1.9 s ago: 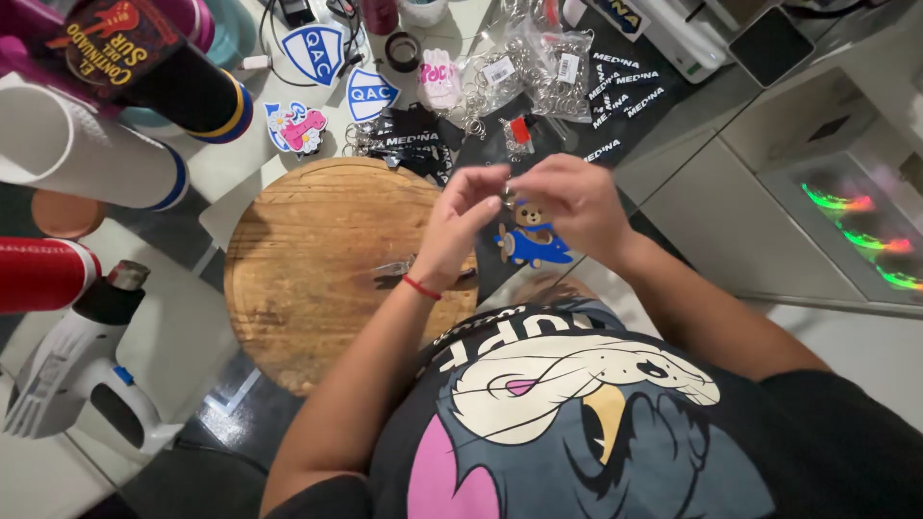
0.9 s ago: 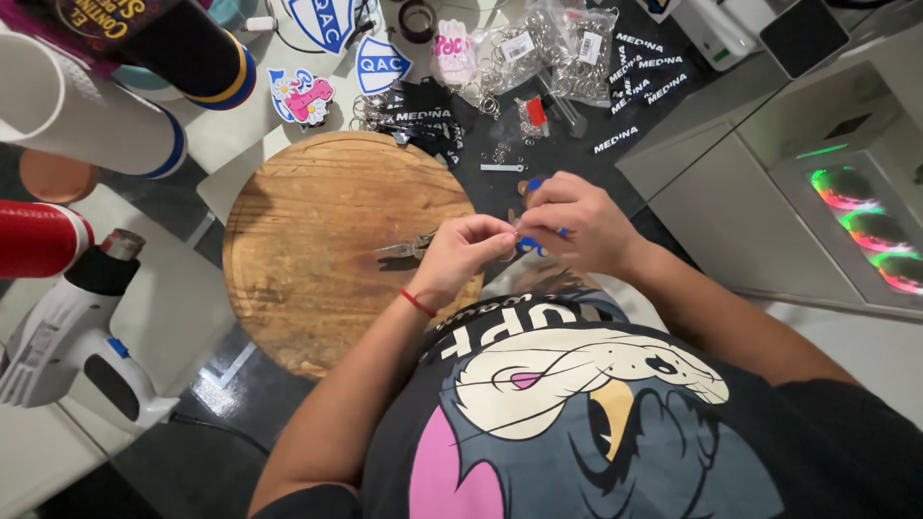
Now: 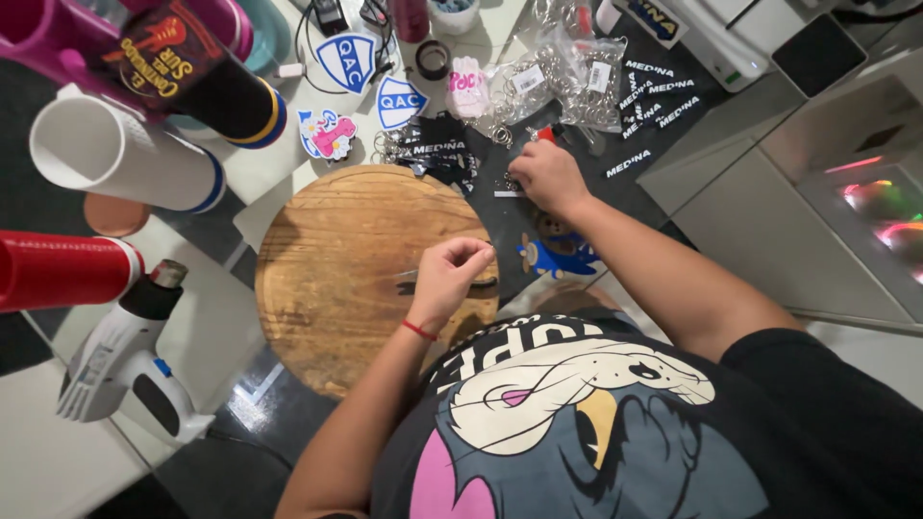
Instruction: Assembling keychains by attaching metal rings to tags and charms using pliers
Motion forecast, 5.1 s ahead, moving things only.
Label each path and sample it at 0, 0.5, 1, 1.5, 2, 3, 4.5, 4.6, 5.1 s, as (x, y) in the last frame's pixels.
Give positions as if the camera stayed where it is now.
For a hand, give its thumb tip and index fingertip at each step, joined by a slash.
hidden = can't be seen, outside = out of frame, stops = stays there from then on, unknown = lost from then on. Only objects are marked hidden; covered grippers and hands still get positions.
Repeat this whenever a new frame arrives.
metal key ring with chain: hidden hidden (542, 211) (560, 282) (557, 303) (516, 273) (528, 281) (529, 282) (491, 291)
small metal jump ring: (493, 249) (499, 242) (510, 224) (550, 287) (546, 298) (514, 265) (529, 269) (531, 269) (521, 259)
left hand: (492, 252)/(492, 248) (499, 245)/(499, 241) (507, 228)/(508, 225) (537, 281)/(542, 292) (525, 291)/(538, 309) (498, 273)/(505, 288) (518, 272)/(527, 276) (517, 269)/(524, 277) (508, 261)/(517, 270)
right hand: (512, 170)/(518, 172) (514, 169)/(518, 170) (548, 200)/(563, 185) (565, 268)/(602, 253) (560, 282)/(596, 279) (511, 270)/(525, 262) (529, 267)/(534, 267) (528, 266)/(534, 262) (517, 257)/(522, 243)

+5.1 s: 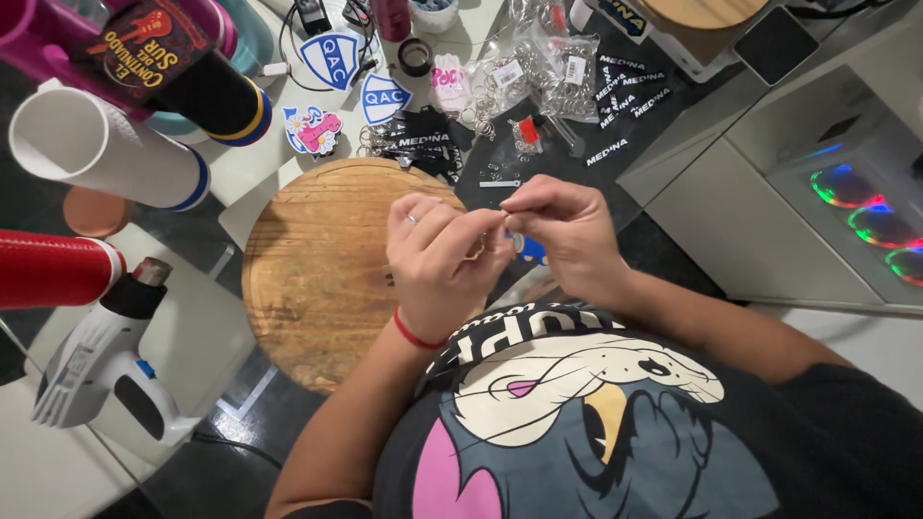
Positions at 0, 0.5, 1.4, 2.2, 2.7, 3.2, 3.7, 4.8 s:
needle-nose pliers: hidden (479, 237) hidden hidden hidden (432, 260) (536, 199) (529, 234)
black MEDINA tag: (607, 151) (607, 151) (614, 231) (522, 227) (456, 239) (375, 250) (335, 277) hidden
metal key ring with chain: (477, 248) (447, 255) (441, 261) (449, 244) (446, 242) (417, 251) (386, 262) hidden
small metal jump ring: (505, 215) hidden hidden (475, 218) (470, 220) (400, 225) hidden (445, 255)
left hand: (492, 211)/(501, 218) (460, 239)/(466, 240) (473, 233)/(477, 233) (461, 219)/(471, 221) (460, 224)/(466, 224) (397, 229)/(396, 229) (413, 237)/(412, 240) (437, 256)/(435, 264)
right hand: (502, 220)/(505, 205) (594, 177)/(596, 167) (613, 235)/(611, 221) (526, 227)/(542, 205) (513, 220)/(519, 204) (449, 276)/(441, 257) (530, 224)/(546, 223) (533, 255)/(566, 237)

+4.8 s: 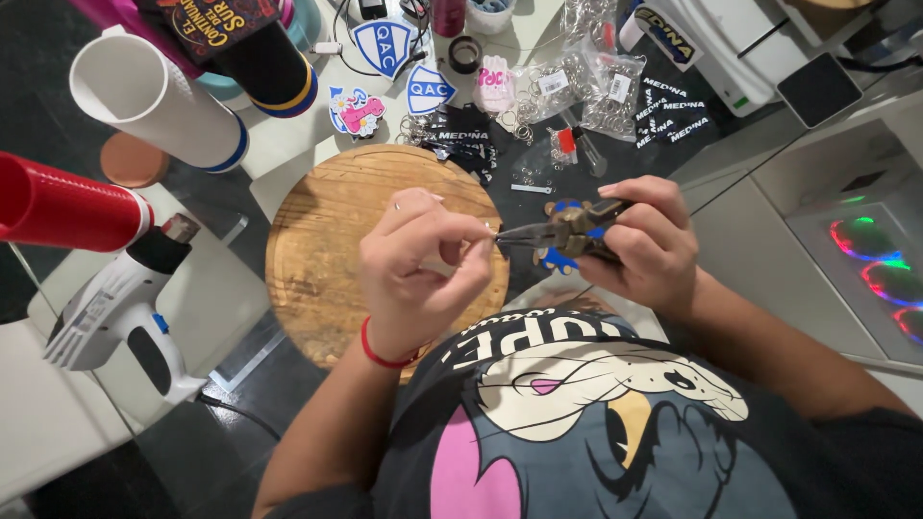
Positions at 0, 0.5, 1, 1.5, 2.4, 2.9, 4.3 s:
small metal jump ring: (495, 236) (503, 236) (505, 238) (508, 232) (504, 232) (500, 226) (490, 189)
left hand: (485, 237)/(485, 243) (495, 240)/(497, 232) (496, 239)/(502, 237) (502, 234)/(501, 233) (498, 233)/(497, 234) (493, 229)/(495, 229) (500, 205)/(487, 190)
right hand: (573, 251)/(606, 239) (577, 252)/(607, 238) (583, 249)/(612, 238) (588, 252)/(615, 237) (585, 250)/(613, 234) (578, 256)/(611, 249) (563, 250)/(583, 257)

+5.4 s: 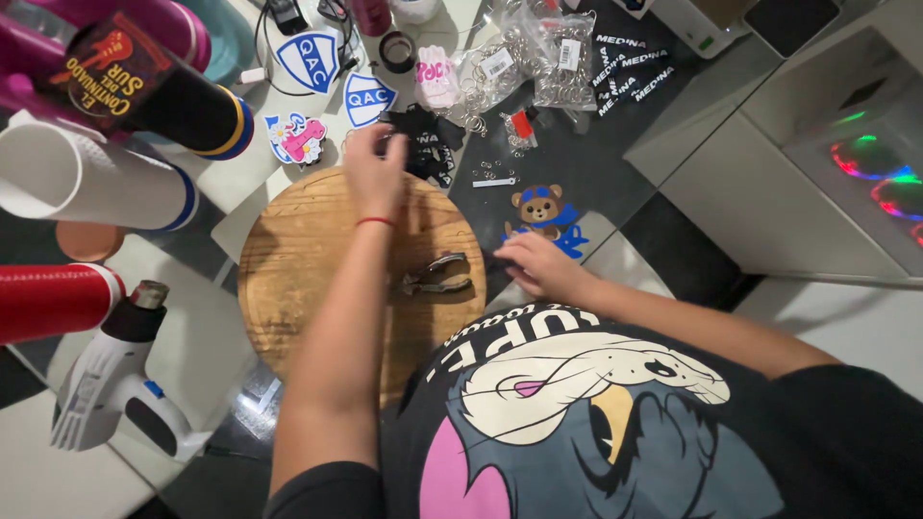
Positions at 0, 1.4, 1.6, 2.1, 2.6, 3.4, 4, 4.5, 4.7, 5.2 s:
black MEDINA tag: hidden (589, 143) (586, 161) (574, 177) (491, 183) (521, 234) (484, 222) (487, 239) (481, 235) (464, 256)
left hand: (400, 138)/(392, 128) (473, 177)/(467, 172) (466, 189)/(465, 181) (424, 227)/(428, 216) (455, 226)/(445, 198) (481, 231)/(482, 223) (465, 225)/(467, 223) (464, 237)/(473, 238) (460, 235)/(462, 234) (453, 246)/(460, 235)
right hand: (508, 270)/(495, 254) (588, 191)/(568, 169) (572, 195)/(561, 185) (572, 180)/(577, 168) (474, 201)/(476, 189) (494, 228)/(487, 234) (506, 232)/(478, 213) (504, 235)/(471, 226) (496, 236)/(473, 234) (489, 164)/(483, 156)

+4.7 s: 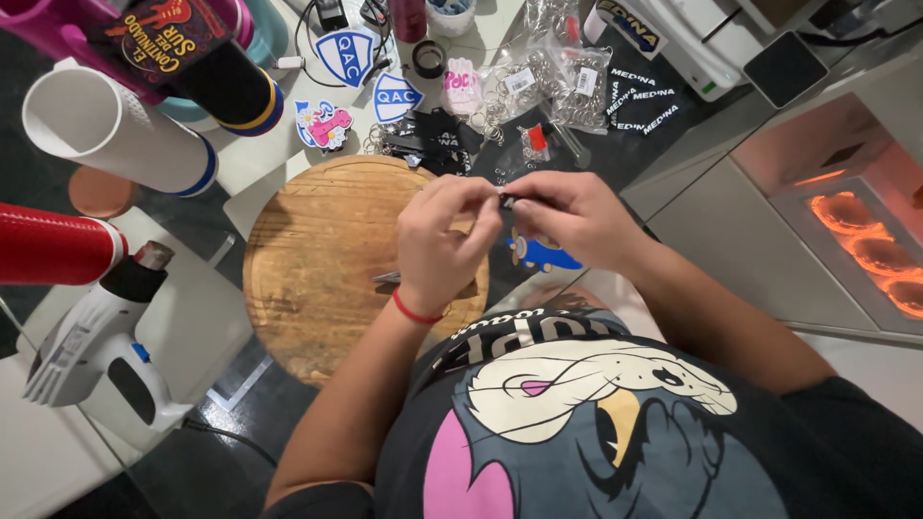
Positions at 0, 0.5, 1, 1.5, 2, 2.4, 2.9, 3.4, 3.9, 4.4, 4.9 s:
black MEDINA tag: (511, 202) (485, 231) (479, 228) (490, 210) hidden hidden hidden hidden hidden hidden hidden
metal key ring with chain: hidden hidden hidden (523, 143) (537, 171) (529, 180) (537, 180) (546, 179) (555, 178) (539, 186) (517, 195)
left hand: (493, 197)/(496, 194) (475, 220)/(483, 211) (470, 216)/(477, 206) (482, 198)/(488, 189) (498, 196)/(501, 190) (496, 198)/(501, 191) (489, 198)/(492, 193) (497, 202)/(500, 195) (510, 200)/(511, 193) (511, 198)/(514, 197) (507, 198)/(504, 203)
right hand: (522, 208)/(500, 204) (507, 164)/(502, 156) (493, 150)/(501, 147) (524, 139)/(532, 134) (534, 168)/(531, 153) (537, 178)/(536, 159) (535, 175)/(512, 151) (546, 163)/(534, 154) (537, 194)/(537, 175) (525, 196)/(537, 180) (518, 197)/(536, 186)

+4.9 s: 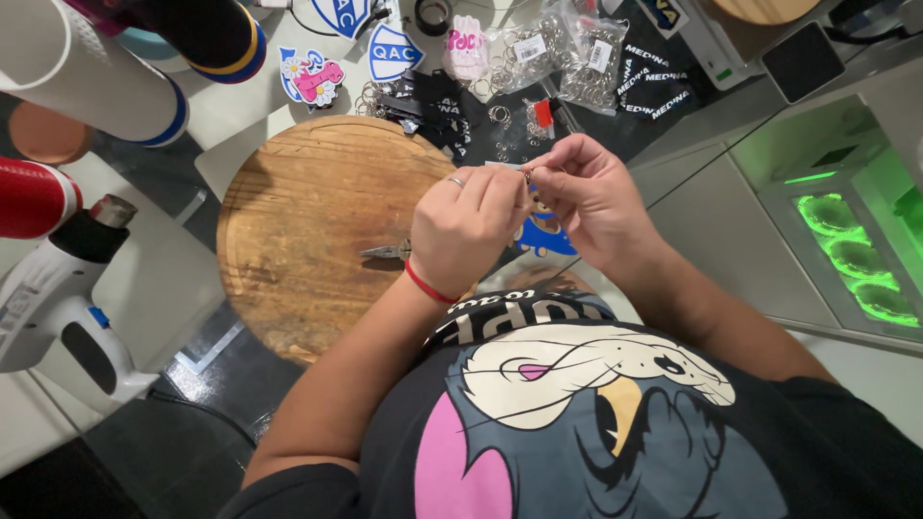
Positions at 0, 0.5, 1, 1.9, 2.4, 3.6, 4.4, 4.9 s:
needle-nose pliers: (399, 251) (399, 251) (399, 251) (569, 183) (579, 194) (573, 200) (527, 216) (554, 181)
black MEDINA tag: hidden hidden (480, 199) (478, 200) (489, 207) (499, 212) (464, 210) (460, 197)
metal key ring with chain: (528, 176) (528, 174) (481, 178) (467, 173) (494, 192) (501, 200) (467, 197) (462, 181)
left hand: (518, 179)/(514, 184) (519, 180)/(523, 180) (470, 178)/(475, 171) (460, 173)/(457, 175) (485, 195)/(486, 193) (491, 202)/(498, 198) (460, 200)/(464, 201) (451, 188)/(451, 188)
right hand: (527, 177)/(548, 167) (531, 182)/(544, 173) (478, 196)/(480, 193) (557, 207)/(567, 201) (583, 218)/(616, 208) (583, 216)/(616, 214) (543, 233)/(565, 236) (574, 203)/(582, 214)

